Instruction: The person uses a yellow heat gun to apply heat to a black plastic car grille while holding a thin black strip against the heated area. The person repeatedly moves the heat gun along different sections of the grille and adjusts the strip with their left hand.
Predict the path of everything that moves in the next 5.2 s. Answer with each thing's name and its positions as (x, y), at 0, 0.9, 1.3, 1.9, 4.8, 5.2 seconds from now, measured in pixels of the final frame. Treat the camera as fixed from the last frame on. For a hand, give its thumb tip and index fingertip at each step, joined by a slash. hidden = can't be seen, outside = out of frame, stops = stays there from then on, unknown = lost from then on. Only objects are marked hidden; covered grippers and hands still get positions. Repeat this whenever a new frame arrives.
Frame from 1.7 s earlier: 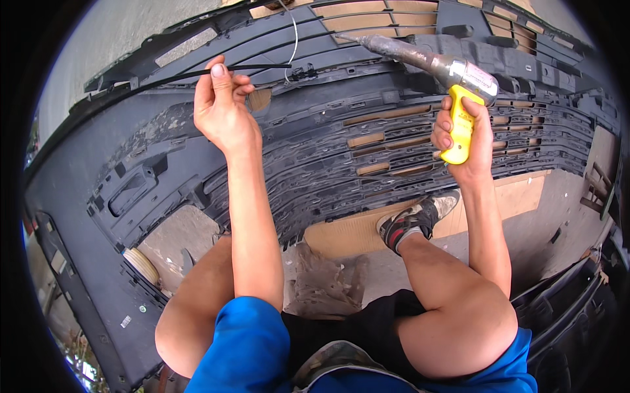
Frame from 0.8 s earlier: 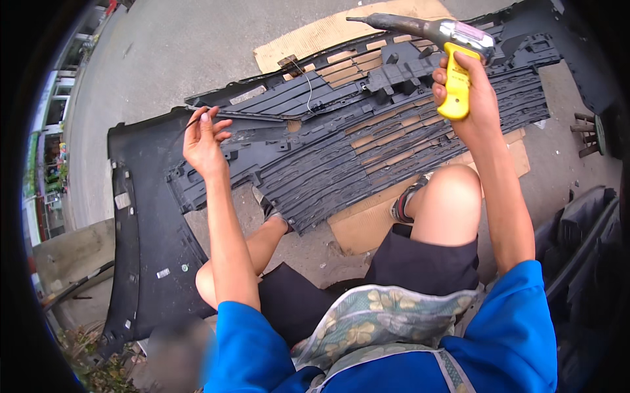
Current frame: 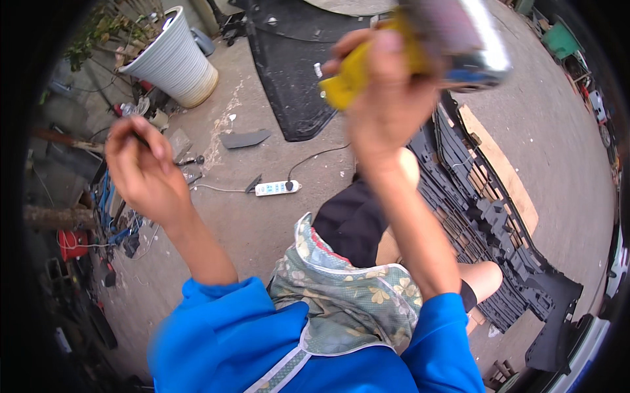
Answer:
yellow-handled heat gun: (418, 47) (244, 146) (243, 146) (295, 127) hidden hidden
thin black plastic strip: (141, 140) (265, 226) (293, 197) (316, 175) hidden hidden
left hand: (124, 145)/(126, 122) (260, 170)/(248, 159) (255, 157)/(259, 155) (293, 129)/(299, 131) (552, 51)/(562, 67) (450, 171)/(444, 169)
right hand: (372, 38)/(366, 33) (235, 159)/(244, 140) (246, 169)/(250, 147) (325, 200)/(325, 191) (573, 247)/(584, 236) (484, 257)/(490, 249)

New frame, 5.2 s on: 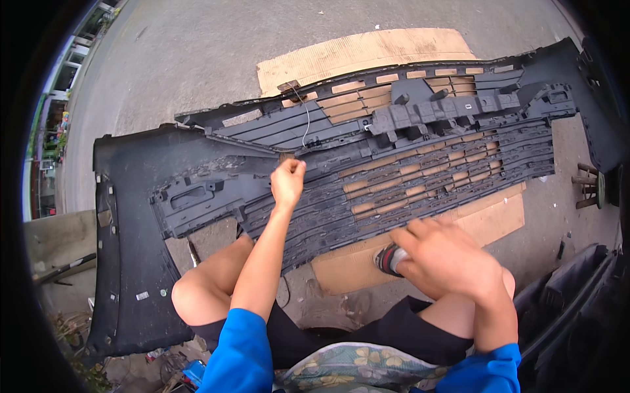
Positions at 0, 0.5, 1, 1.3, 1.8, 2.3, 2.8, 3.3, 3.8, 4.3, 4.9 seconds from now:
left hand: (303, 163)/(299, 165) (306, 153)/(297, 151) (309, 150)/(297, 148) (310, 149)/(296, 146) (304, 145)/(294, 144) (325, 165)/(322, 149) (333, 163)/(320, 149) (327, 165)/(315, 149) (332, 163)/(319, 148) (337, 161)/(342, 158) (292, 196)/(295, 194)
right hand: (408, 259)/(407, 240) (427, 261)/(422, 231) (424, 240)/(415, 209) (423, 239)/(414, 210) (425, 239)/(417, 210) (422, 237)/(412, 203) (430, 247)/(419, 209) (433, 250)/(422, 209) (432, 258)/(420, 216) (396, 194)/(396, 175) (315, 218)/(318, 208)

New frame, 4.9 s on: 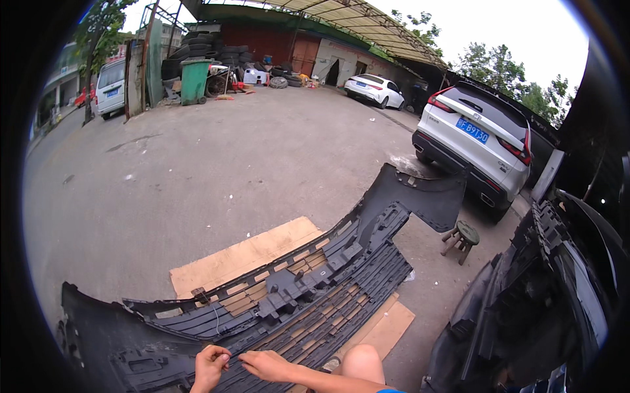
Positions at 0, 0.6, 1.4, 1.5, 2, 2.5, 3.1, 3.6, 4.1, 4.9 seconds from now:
left hand: (226, 356)/(227, 355) (237, 344)/(236, 342) (243, 353)/(242, 348) (243, 353)/(243, 350) (244, 359)/(243, 352) (246, 359)/(246, 350) (258, 355)/(263, 350) (257, 358)/(263, 354) (245, 358)/(244, 352) (242, 357)/(243, 353)
right hand: (244, 365)/(244, 360) (245, 352)/(249, 353) (252, 353)/(255, 351) (252, 355)/(256, 354) (253, 368)/(256, 365) (251, 368)/(253, 365) (260, 368)/(265, 366) (258, 369)/(263, 367) (247, 369)/(253, 368) (250, 367)/(253, 363)

